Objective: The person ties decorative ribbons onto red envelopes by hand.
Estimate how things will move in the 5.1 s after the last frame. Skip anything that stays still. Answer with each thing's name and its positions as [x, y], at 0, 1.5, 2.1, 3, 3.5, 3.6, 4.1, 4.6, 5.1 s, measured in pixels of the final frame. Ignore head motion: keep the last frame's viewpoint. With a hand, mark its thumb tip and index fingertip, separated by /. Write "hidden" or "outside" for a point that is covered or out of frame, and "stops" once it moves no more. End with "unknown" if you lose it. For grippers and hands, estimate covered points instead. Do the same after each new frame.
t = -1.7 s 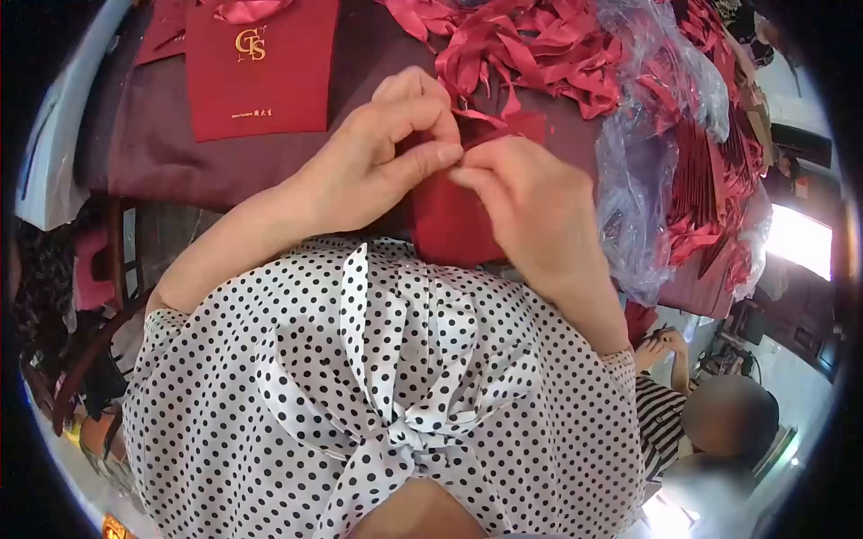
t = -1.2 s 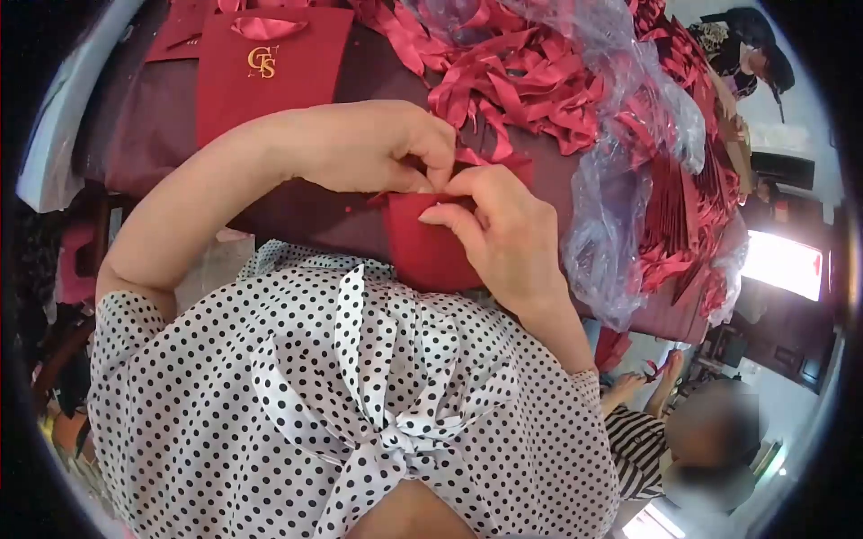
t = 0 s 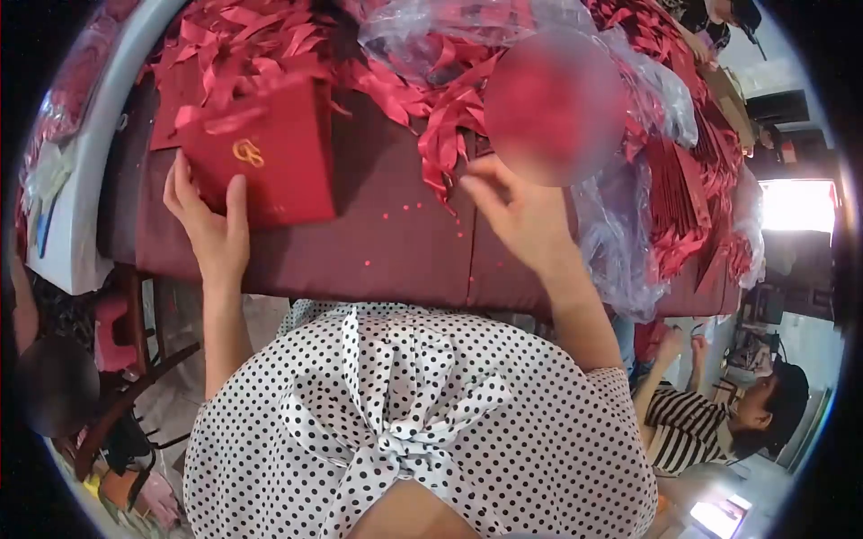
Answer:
red gift bag with ribbon handles: [263, 155] [263, 128] [253, 67] [193, 110] [198, 117] [208, 135] hidden hidden hidden
stack of red gift bags with ribbon handles: [236, 74] [210, 64] [226, 52] [188, 94] [187, 85] [196, 91] [257, 111] [218, 135] [190, 164]
left hand: [224, 161]/[173, 141] [246, 126]/[205, 113] [223, 34]/[178, 33] [160, 65]/[167, 70] [156, 107]/[147, 62] [172, 113]/[162, 64] [192, 164]/[221, 128] [215, 156]/[234, 137] [196, 169]/[218, 153]
right hand: [449, 207]/[457, 197] [268, 117]/[327, 46] [259, 30]/[275, 15] [190, 69]/[208, 56] [194, 78]/[198, 37] [206, 90]/[209, 36] [298, 151]/[288, 99] [350, 176]/[349, 107] [188, 233]/[216, 75]

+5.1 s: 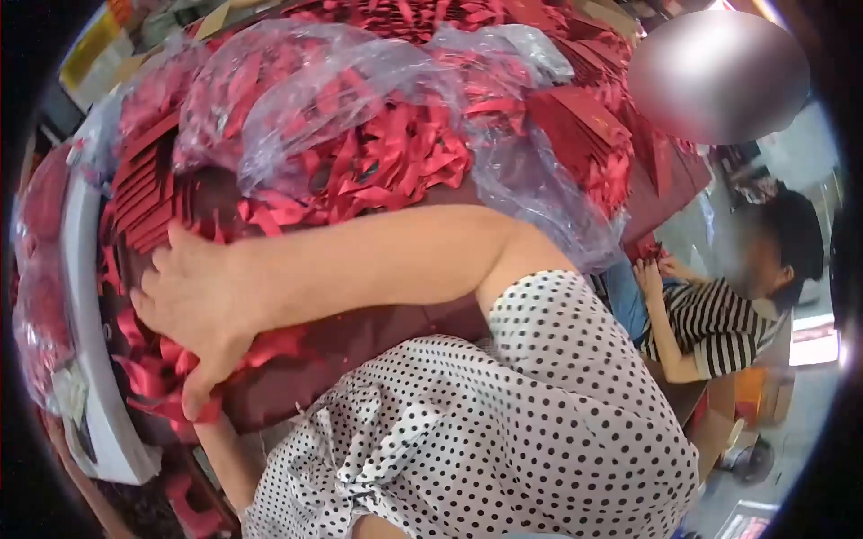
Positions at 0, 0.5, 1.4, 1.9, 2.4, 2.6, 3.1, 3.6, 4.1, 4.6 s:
stack of red gift bags with ribbon handles: [182, 364] [193, 343] [215, 297] [225, 306] [227, 314] [227, 319] [226, 323] [215, 351] [225, 363] [266, 282]
red gift bag with ribbon handles: hidden hidden [138, 265] [138, 265] [139, 276] [172, 277] [154, 253] hidden hidden hidden
left hand: [188, 360]/[197, 339] [163, 368]/[169, 308] [164, 419]/[112, 292] [250, 365]/[172, 323] [226, 363]/[189, 326] [229, 365]/[190, 325] [232, 366]/[188, 323] [239, 355]/[167, 322] [230, 341]/[211, 321] [241, 347]/[209, 320]
right hand: [210, 421]/[160, 306] [220, 401]/[99, 313] [273, 293]/[248, 260] [276, 321]/[250, 286] [160, 201]/[167, 167] [177, 238]/[167, 203] [160, 247]/[143, 213] [240, 339]/[175, 281] [291, 310]/[242, 264] [268, 296]/[243, 275]

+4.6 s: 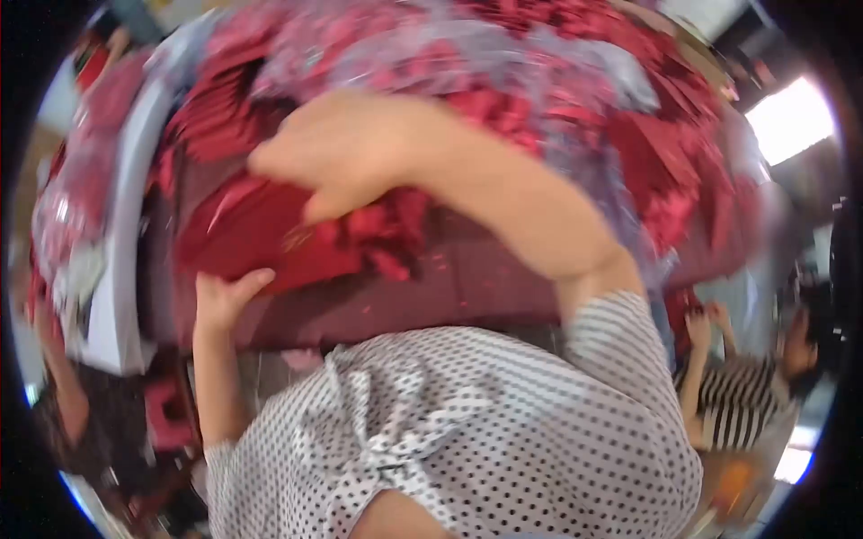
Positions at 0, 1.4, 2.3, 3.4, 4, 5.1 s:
stack of red gift bags with ribbon handles: [276, 240] [230, 285] [271, 260] [516, 158] [535, 168] [545, 172]
left hand: [244, 299]/[219, 270] [249, 303]/[192, 197] [250, 285]/[247, 214] [492, 92]/[491, 96] [511, 162]/[458, 151] [414, 182]/[415, 126]
right hand: [272, 250]/[252, 227] [245, 276]/[211, 239] [392, 156]/[395, 134] [588, 139]/[559, 127] [567, 162]/[573, 166] [537, 237]/[578, 185]

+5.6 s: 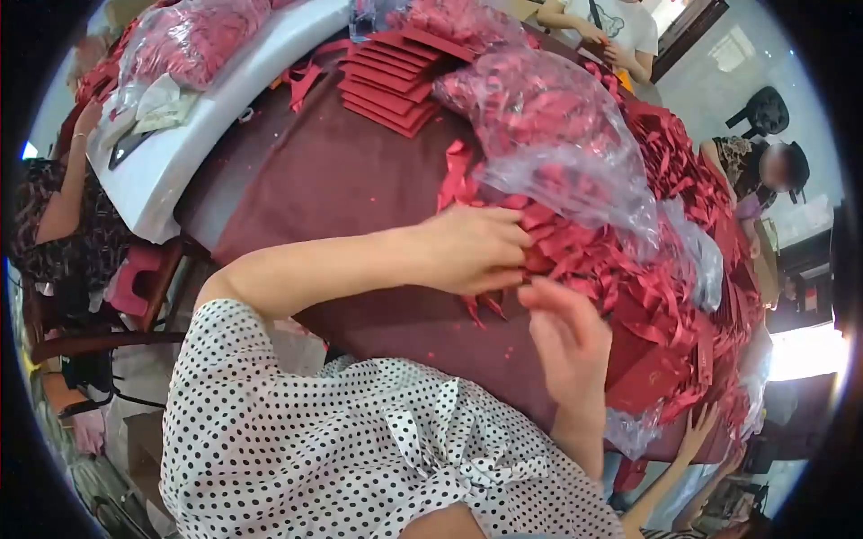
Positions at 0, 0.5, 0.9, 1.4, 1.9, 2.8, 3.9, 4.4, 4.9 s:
stack of flat red bags without handles: [398, 78] [385, 75] [375, 73] [374, 65] [377, 52] [434, 264] [528, 284] stops
flat red bag with gold logo: hidden hidden hidden hidden hidden [434, 261] [446, 291] [484, 319] [472, 299]
red satin ribbon: hidden hidden hidden hidden hidden hidden [554, 258] [544, 247] [544, 292]
left hand: [506, 271]/[528, 246] [359, 53]/[343, 63] [347, 51]/[354, 61] [338, 43]/[353, 55] [359, 42]/[374, 49] [375, 289]/[388, 270] [450, 254]/[453, 224] [527, 292]/[542, 260] [468, 262]/[473, 264]
right hand: [534, 334]/[548, 302] [426, 45]/[438, 24] [356, 82]/[391, 51] [369, 128]/[380, 57] [378, 107]/[376, 54] [420, 376]/[423, 292] [555, 260]/[564, 254] [558, 262]/[568, 256] [575, 306]/[581, 298]

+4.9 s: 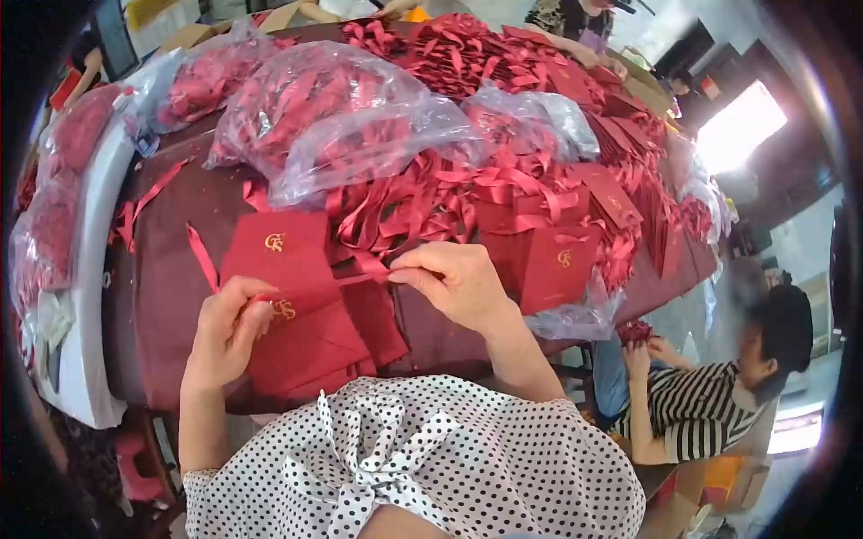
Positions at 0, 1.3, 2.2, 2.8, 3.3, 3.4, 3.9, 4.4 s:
flat red bag with gold logo: [299, 330] [286, 326] [298, 343] [302, 346] [298, 367] [299, 378] [303, 367] [309, 361]
red satin ribbon: [353, 280] [386, 330] [340, 290] [339, 295] [323, 314] [319, 317] [304, 335] [321, 326]
left hand: [272, 306]/[280, 303] [258, 272]/[252, 261] [282, 283]/[292, 282] [282, 287]/[291, 285] [288, 293]/[284, 288] [290, 300]/[286, 294] [288, 317]/[300, 309] [281, 334]/[281, 329]
right hand: [394, 270]/[395, 259] [359, 308]/[362, 301] [316, 290]/[321, 284] [314, 293]/[319, 287] [317, 308]/[316, 302] [321, 313]/[320, 306] [311, 337]/[315, 308] [317, 348]/[320, 322]

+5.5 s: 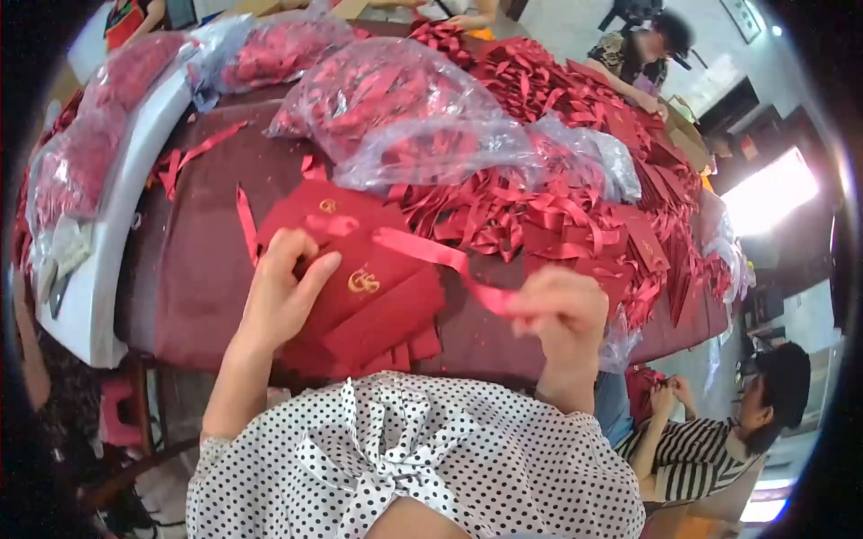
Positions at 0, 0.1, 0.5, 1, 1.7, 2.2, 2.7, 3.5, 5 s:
flat red bag with gold logo: [367, 290] [386, 297] [371, 328] [357, 338] [363, 349] [362, 356] [375, 354] [369, 369] [386, 374]
red satin ribbon: [425, 251] [421, 253] [353, 263] [344, 277] [349, 279] [347, 281] [364, 278] [375, 299] [391, 303]
left hand: [325, 282]/[304, 285] [329, 276]/[313, 279] [339, 296]/[335, 302] [337, 291]/[328, 304] [349, 298]/[344, 309] [355, 301]/[347, 308] [357, 323]/[350, 325] [361, 345]/[358, 343] [368, 367]/[360, 358]
right hand: [522, 374]/[514, 352] [489, 318]/[487, 297] [394, 289]/[386, 277] [365, 304]/[357, 295] [364, 320]/[364, 318] [364, 327]/[367, 322] [367, 338]/[370, 322] [378, 363]/[381, 345] [393, 360]/[394, 352]

